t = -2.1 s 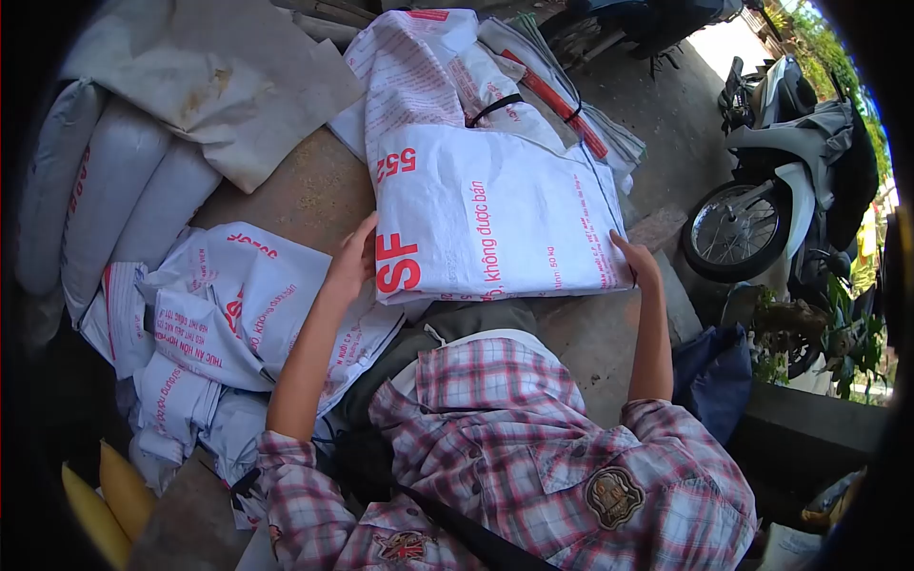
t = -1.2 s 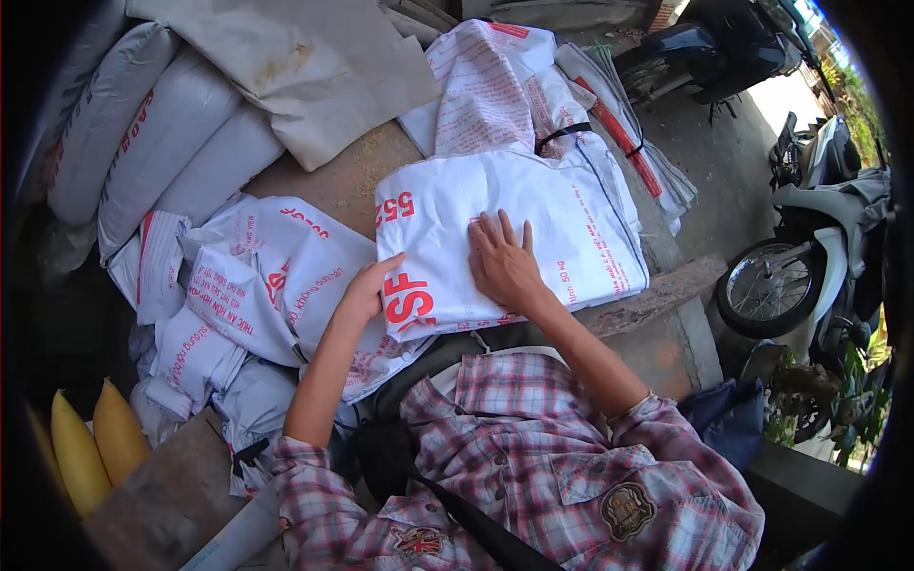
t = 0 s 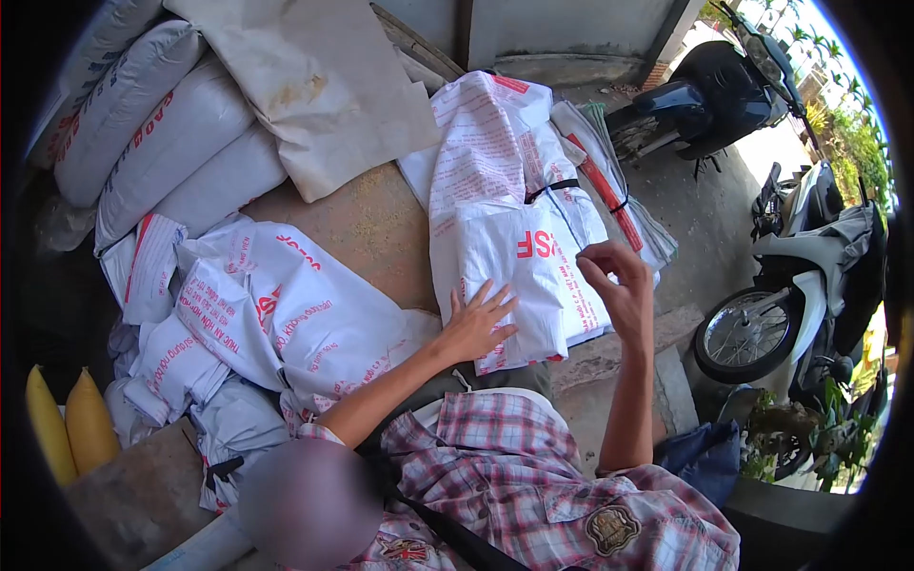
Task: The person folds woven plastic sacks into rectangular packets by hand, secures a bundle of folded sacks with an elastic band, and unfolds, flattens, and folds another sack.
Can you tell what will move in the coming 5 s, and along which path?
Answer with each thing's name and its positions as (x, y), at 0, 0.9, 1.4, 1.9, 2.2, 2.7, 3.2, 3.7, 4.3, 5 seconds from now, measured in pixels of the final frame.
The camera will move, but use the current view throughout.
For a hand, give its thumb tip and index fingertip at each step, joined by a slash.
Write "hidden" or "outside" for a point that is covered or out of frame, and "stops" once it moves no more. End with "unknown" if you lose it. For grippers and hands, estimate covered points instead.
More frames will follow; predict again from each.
white woven sack with red print: (526, 283) (525, 282) (525, 274) (524, 273) (521, 278) (508, 278) (495, 275) (482, 259) (489, 250) (504, 259)
left hand: (515, 330)/(514, 299) (513, 329)/(513, 300) (513, 332)/(513, 300) (483, 307)/(460, 287) (480, 305)/(481, 297) (470, 293)/(471, 292) (447, 291)/(440, 285) (441, 276)/(433, 253) (482, 274)/(473, 242) (527, 298)/(514, 264)
right hand: (581, 265)/(585, 261) (593, 560)/(542, 562) outside (487, 311)/(495, 283) (491, 306)/(495, 279) (489, 303)/(500, 272) (459, 307)/(472, 268) (442, 283)/(451, 249) (464, 302)/(461, 276) (480, 294)/(484, 269)

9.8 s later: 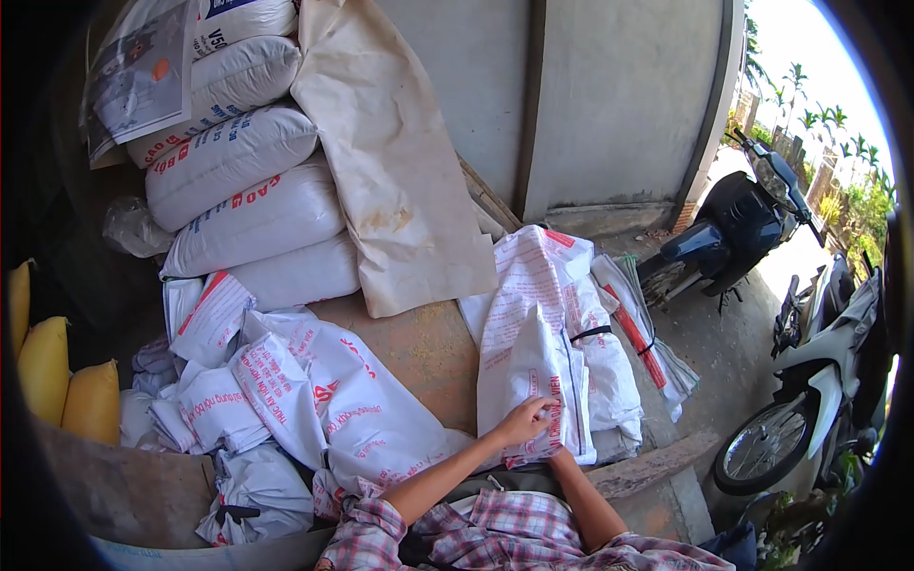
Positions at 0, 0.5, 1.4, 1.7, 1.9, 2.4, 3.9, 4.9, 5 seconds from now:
left hand: (550, 420)/(556, 403) (549, 420)/(557, 404) (549, 419)/(556, 408) (549, 420)/(556, 408) (549, 420)/(556, 407) (549, 421)/(556, 407) (516, 392)/(508, 396) (553, 420)/(556, 410) (555, 424)/(555, 411)
right hand: (524, 418)/(528, 405) (525, 419)/(528, 406) (527, 421)/(530, 409) (527, 420)/(530, 409) (529, 421)/(531, 409) (531, 422)/(532, 411) (537, 400)/(565, 389) (589, 396)/(565, 395) (583, 388)/(568, 391)

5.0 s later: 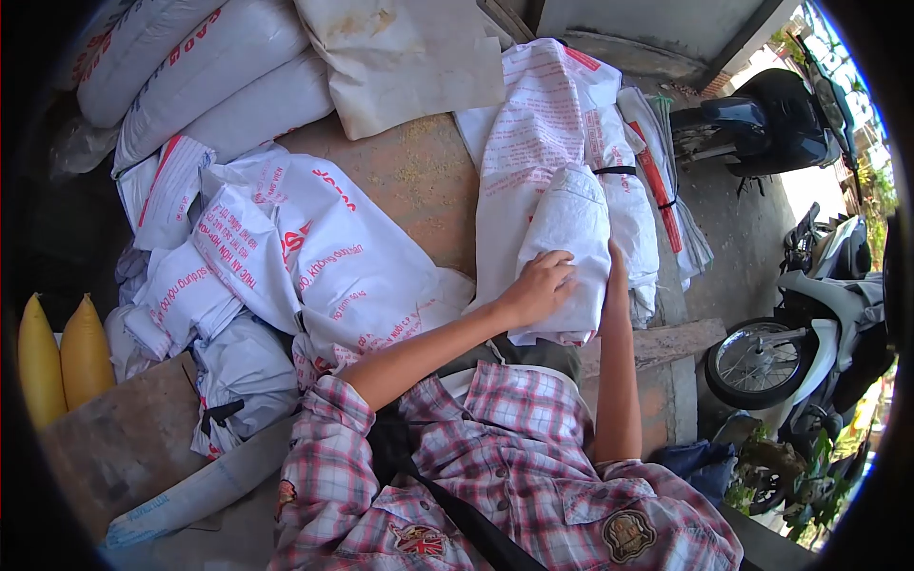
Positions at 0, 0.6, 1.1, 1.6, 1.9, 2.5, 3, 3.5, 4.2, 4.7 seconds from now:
white woven sack with red print: (566, 254) (539, 250) (561, 203) (589, 260) (540, 226) (523, 219) (451, 184) (122, 209) (123, 266) (123, 266)
left hand: (575, 285)/(574, 267) (544, 233)/(538, 229) (554, 206)/(548, 185) (531, 258)/(543, 242) (533, 242)/(517, 255) (514, 226)/(503, 234) (433, 204)/(441, 202) (145, 235)/(169, 223) outside outside/(597, 567)
right hand: (614, 244)/(592, 241) (566, 262)/(558, 248) (601, 203)/(617, 170) (602, 271)/(604, 252) (572, 253)/(591, 241) (560, 249)/(562, 258) (461, 249)/(460, 250) (519, 290)/(513, 280) (536, 282)/(533, 278) (580, 244)/(572, 243)

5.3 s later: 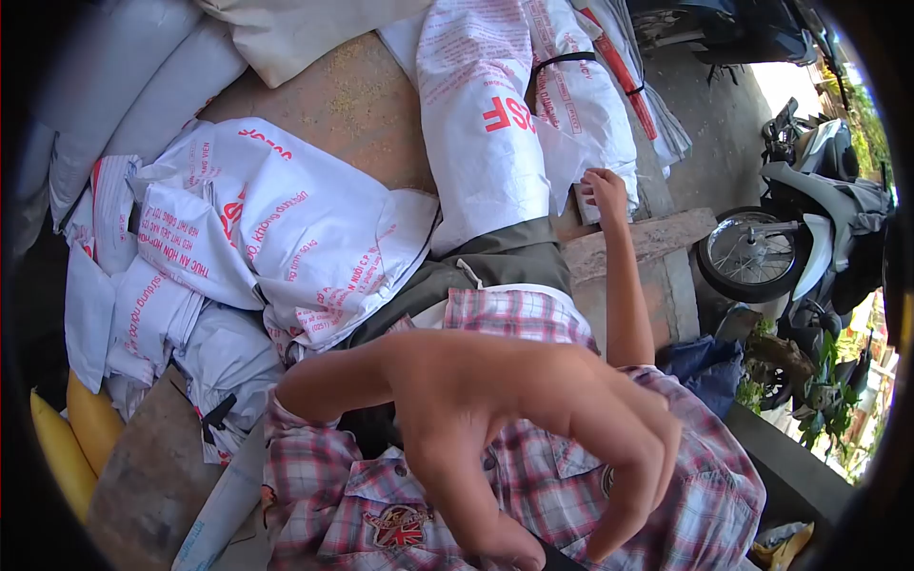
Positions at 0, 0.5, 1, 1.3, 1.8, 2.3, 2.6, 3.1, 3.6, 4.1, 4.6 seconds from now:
crumpled sack bundle with black band: (574, 89) (574, 89) (579, 84) (584, 70) (597, 146) (607, 148) (604, 157) (600, 153) (662, 166) (779, 307) (724, 293)
left hand: outside outside (586, 533)/(677, 475) (515, 394)/(567, 346) (469, 323)/(497, 298) (472, 312)/(494, 286) (462, 306)/(482, 278) (462, 307)/(482, 278) (425, 309)/(446, 279) (421, 232)/(434, 227) (391, 158)/(398, 166)
right hand: (588, 173)/(585, 173) (596, 197)/(599, 196) (623, 149)/(632, 159) (628, 136)/(641, 135) (598, 285)/(601, 273) (633, 241)/(623, 232) (656, 197)/(654, 195) (621, 158)/(625, 184) (696, 166)/(696, 159) (781, 304)/(790, 301) (650, 110)/(655, 111)

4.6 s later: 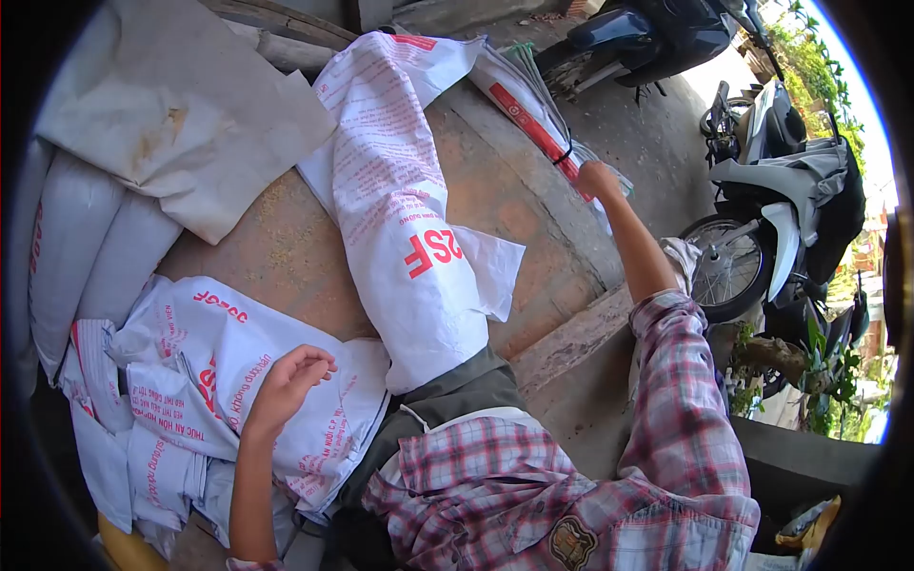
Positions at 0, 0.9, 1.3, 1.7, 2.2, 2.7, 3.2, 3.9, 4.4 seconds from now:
tied flat sack bundle with red stripe: (547, 131) (541, 127) (537, 117) (572, 128) (570, 70) (470, 182) (459, 218) (485, 147) (461, 189)
white woven sack with red print: (397, 207) (397, 207) (397, 207) (397, 207) (397, 207) (397, 207) (397, 207) (423, 203) (390, 232)
left hand: (323, 364)/(332, 365) (328, 386)/(331, 379) (291, 428)/(294, 418) (280, 425)/(284, 414) (263, 402)/(276, 393) (287, 423)/(298, 414) (311, 401)/(323, 395) (333, 225)/(335, 235) (314, 254)/(315, 258)
right hand: (578, 186)/(583, 183) (515, 109)/(534, 85) (508, 95)/(527, 79) (578, 102)/(581, 102) (490, 25)/(497, 32) (534, 225)/(548, 181) (510, 306)/(512, 299) (539, 246)/(547, 211) (481, 237)/(485, 210)

